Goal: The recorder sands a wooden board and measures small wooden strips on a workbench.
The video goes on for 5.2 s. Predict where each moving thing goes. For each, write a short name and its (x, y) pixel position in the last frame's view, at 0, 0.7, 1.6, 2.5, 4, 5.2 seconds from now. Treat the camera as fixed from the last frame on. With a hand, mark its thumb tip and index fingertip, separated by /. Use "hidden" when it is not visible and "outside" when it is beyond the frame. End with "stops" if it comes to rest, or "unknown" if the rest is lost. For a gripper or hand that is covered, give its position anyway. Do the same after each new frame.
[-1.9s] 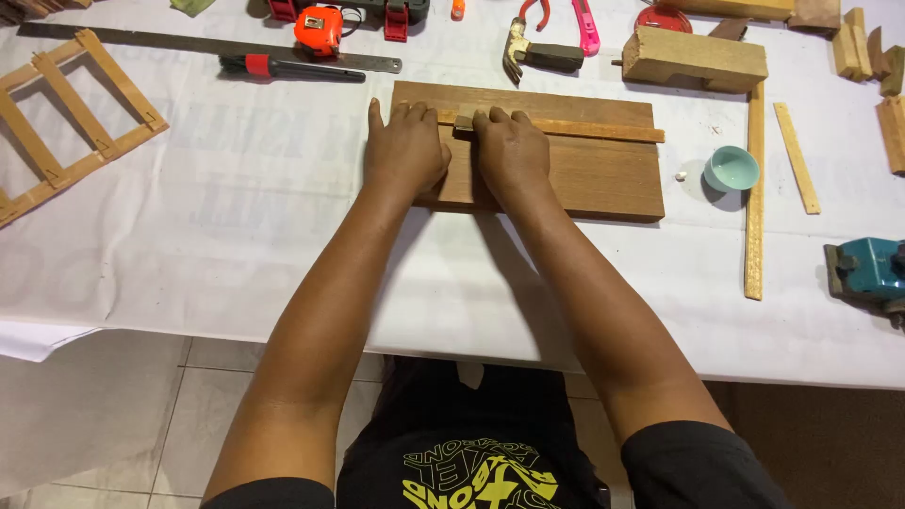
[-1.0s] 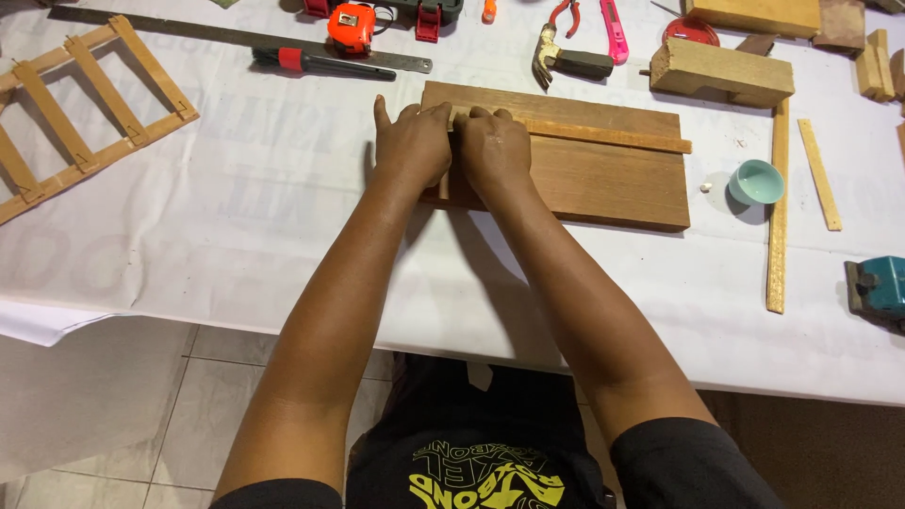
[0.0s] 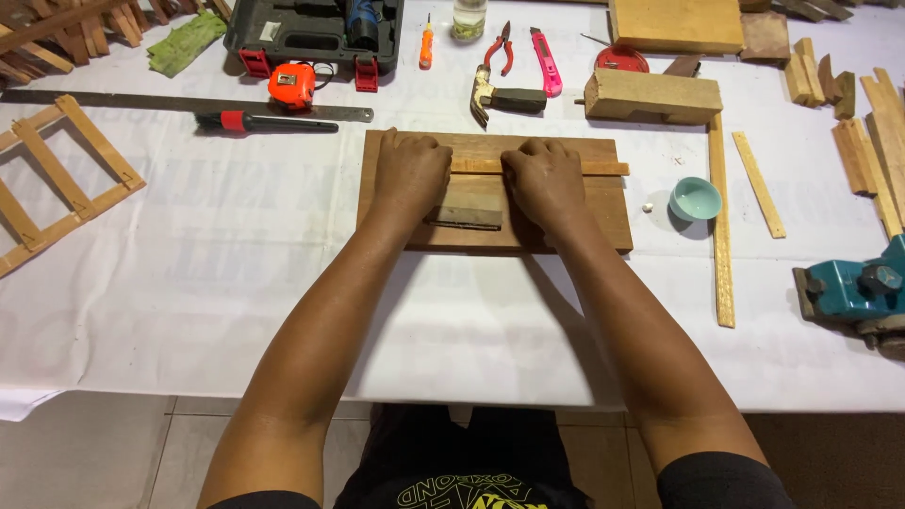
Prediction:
small sanding block: (465, 213) (465, 213) (465, 213) (468, 228) (339, 277) (337, 257)
thin wooden strip: (502, 167) (501, 144) (498, 144) (487, 129) stops
left hand: (440, 162)/(441, 163) (449, 145)/(443, 149) (441, 141)/(438, 145) (468, 247)/(456, 218) (330, 295)/(334, 268) (723, 136)/(741, 104)
right hand: (510, 165)/(507, 154) (511, 154)/(508, 151) (506, 149)/(504, 148) (484, 237)/(482, 208) (357, 292)/(364, 263) (731, 145)/(745, 118)

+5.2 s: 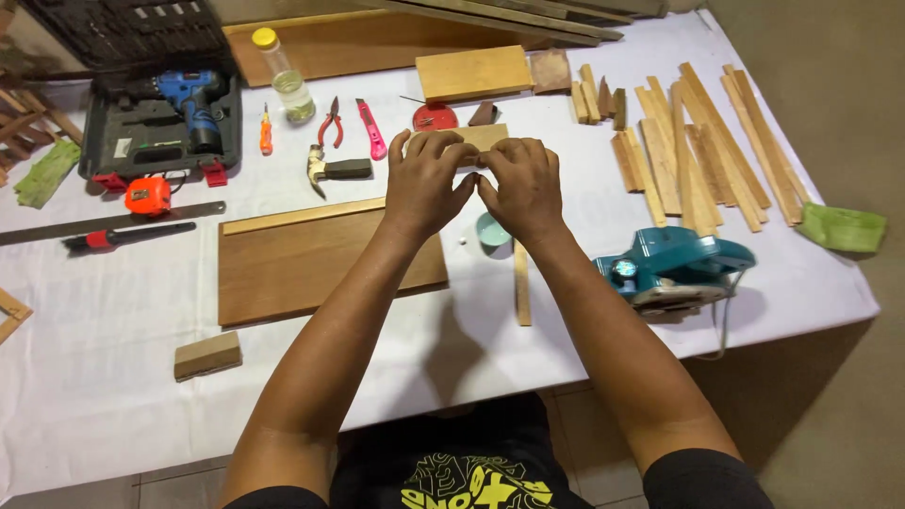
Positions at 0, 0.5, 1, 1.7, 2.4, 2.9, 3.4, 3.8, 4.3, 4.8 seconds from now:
pale wooden slat: (683, 158) (683, 158) (683, 158) (683, 158) (676, 134) (735, 72) (764, 65) (769, 70) (683, 155) (679, 158)
left hand: (472, 177)/(470, 156) (581, 123)/(584, 93) (675, 106)/(681, 77) (696, 156)/(677, 144) (669, 164)/(653, 160) (733, 94)/(722, 93) (752, 83)/(737, 80) (765, 68)/(741, 66) (689, 148)/(669, 142) (689, 159)/(672, 156)
right hand: (483, 182)/(481, 163) (593, 131)/(597, 111) (696, 99)/(705, 78) (725, 147)/(724, 131) (689, 172)/(691, 172) (740, 115)/(738, 98) (765, 101)/(744, 93) (782, 87)/(757, 92) (707, 162)/(707, 157) (712, 169)/(725, 154)

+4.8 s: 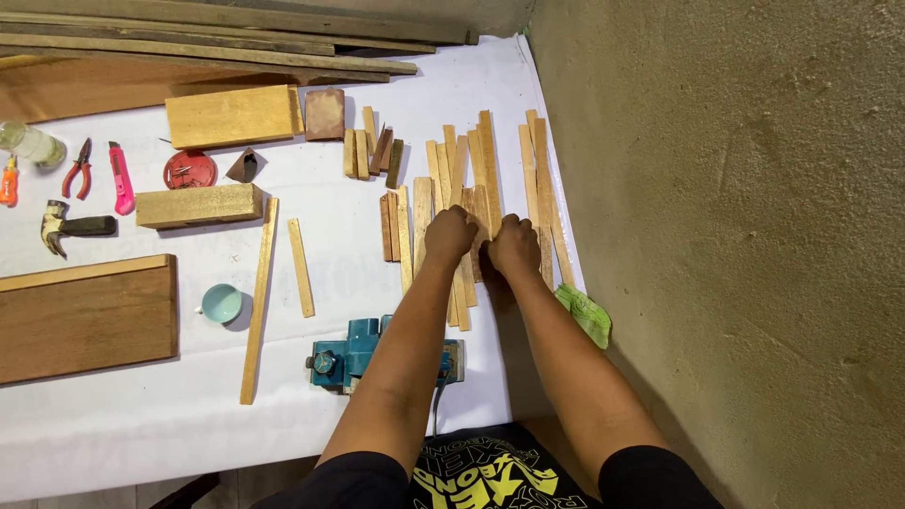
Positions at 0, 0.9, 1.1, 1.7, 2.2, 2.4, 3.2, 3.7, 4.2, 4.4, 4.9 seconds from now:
thin wooden strip: (491, 195) (498, 167) (491, 205) (486, 164) (497, 171) (486, 183) (345, 190) (185, 245) (84, 291) (31, 309) outside
thin wooden slat: (481, 205) (488, 192) (481, 221) (476, 229) stops
left hand: (473, 225)/(462, 217) (484, 188)/(489, 181) (479, 213)/(480, 211) (483, 164)/(481, 153) (492, 173)/(489, 158) (498, 184)/(483, 165) (359, 192)/(352, 174) (177, 248)/(157, 226) (81, 292)/(68, 278) (34, 308)/(20, 291) (10, 337)/(6, 322)
right hand: (488, 241)/(507, 222) (496, 203)/(488, 208) (490, 223)/(489, 233) (497, 192)/(490, 197) (487, 199)/(500, 196) (482, 208)/(497, 204) (364, 226)/(371, 203) (240, 256)/(233, 235) (136, 294)/(128, 278) (78, 310)/(74, 294) (46, 332)/(43, 318)

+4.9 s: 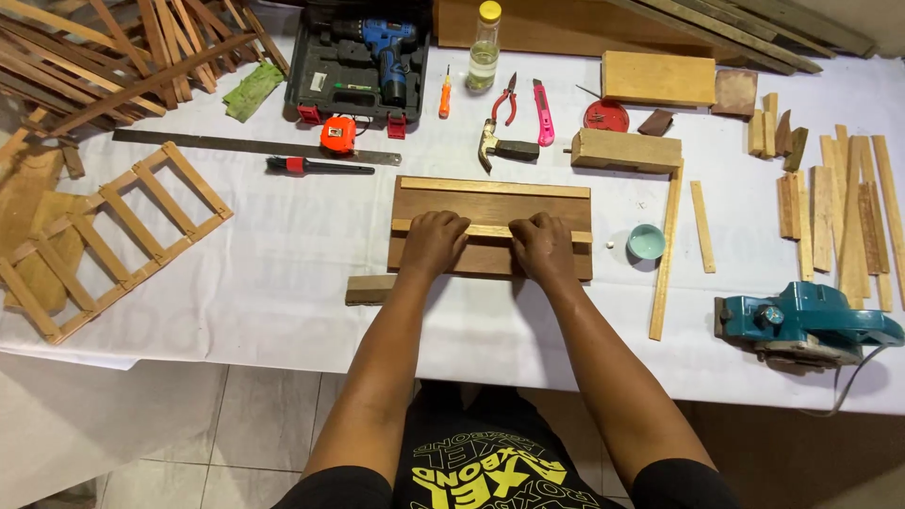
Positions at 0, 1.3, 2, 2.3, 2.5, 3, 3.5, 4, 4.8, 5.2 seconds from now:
small sanding block: (372, 290) (372, 290) (372, 290) (372, 290) (372, 290) (373, 319) (462, 277) (494, 281) (539, 270) (523, 264)
thin wooden strip: (491, 230) (486, 273) (483, 277) (483, 278) (483, 278) (483, 278) (483, 278) (485, 279) (482, 267) (489, 268)
left hand: (466, 237)/(466, 224) (484, 265)/(486, 258) (481, 270)/(480, 254) (440, 283)/(437, 264) (391, 293)/(389, 277) (368, 297)/(374, 283) (466, 254)/(469, 242) (488, 260)/(487, 253) (480, 280)/(479, 252) (489, 287)/(482, 254)
right hand: (514, 238)/(513, 226) (500, 268)/(498, 261) (494, 267)/(495, 259) (442, 284)/(442, 268) (400, 296)/(397, 284) (381, 334)/(367, 290) (469, 292)/(468, 263) (508, 281)/(499, 264) (544, 273)/(542, 257) (528, 267)/(527, 251)

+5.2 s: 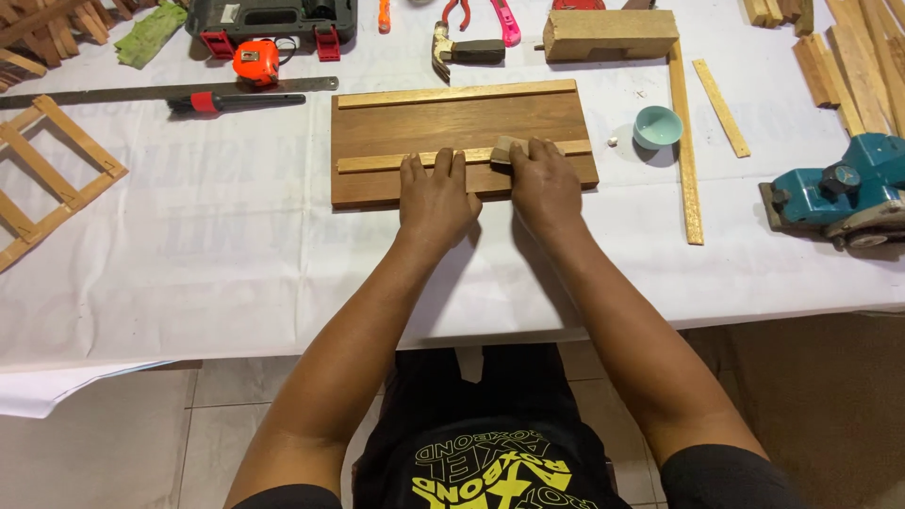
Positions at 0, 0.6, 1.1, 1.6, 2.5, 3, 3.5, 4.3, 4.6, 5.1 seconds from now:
small sanding block: (512, 153) (532, 149) (459, 164) (480, 155) (434, 160) (455, 153) (407, 169) (390, 187) (430, 181) (390, 186)
thin wooden strip: (464, 156) (458, 154) (462, 157) (453, 154) (456, 152) (454, 150) (455, 158) (473, 178) (465, 172) (466, 172)
left hand: (469, 194)/(455, 151) (441, 189)/(420, 154) (441, 190)/(421, 162) (428, 187)/(411, 149) (412, 189)/(396, 148) (408, 197)/(386, 151) (392, 184)/(382, 157) (382, 195)/(376, 181) (372, 202)/(370, 176) (371, 200)/(366, 177)
right hand: (519, 164)/(515, 144) (538, 161)/(535, 140) (472, 169)/(470, 146) (492, 168)/(486, 150) (449, 171)/(445, 151) (472, 161)/(467, 143) (429, 176)/(421, 153) (400, 201)/(387, 174) (451, 179)/(450, 165) (417, 188)/(409, 166)

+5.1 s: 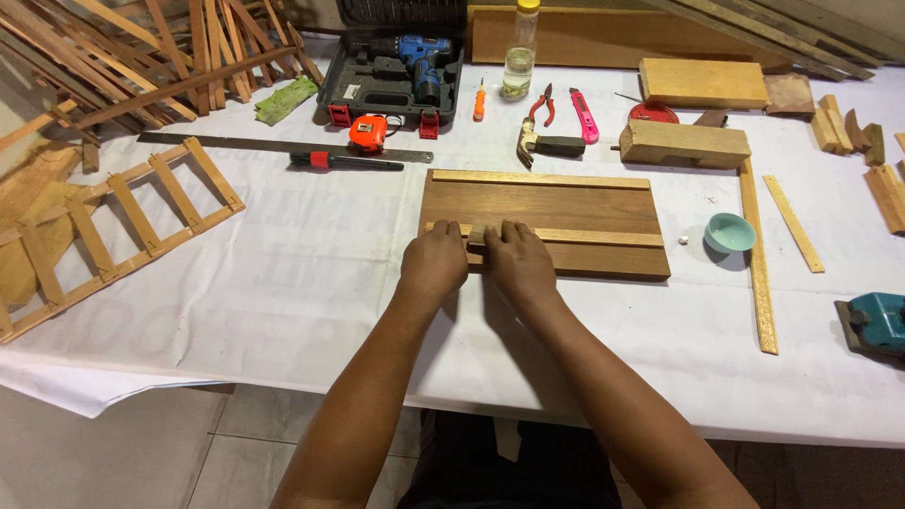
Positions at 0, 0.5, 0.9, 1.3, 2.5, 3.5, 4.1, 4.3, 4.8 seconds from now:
small sanding block: (484, 239) (509, 234) (523, 235) (484, 229) (556, 228) (578, 227) (514, 232) (511, 230) (596, 226)
left hand: (453, 251)/(449, 231) (449, 248)/(447, 220) (466, 244)/(458, 220) (467, 245)/(461, 209) (494, 253)/(490, 218) stops
right hand: (495, 245)/(489, 226) (517, 239)/(515, 227) (528, 244)/(527, 229) (480, 240)/(475, 223) (562, 238)/(560, 220) (580, 242)/(579, 221) (518, 239)/(515, 220) (510, 245)/(510, 220) (602, 237)/(600, 220)

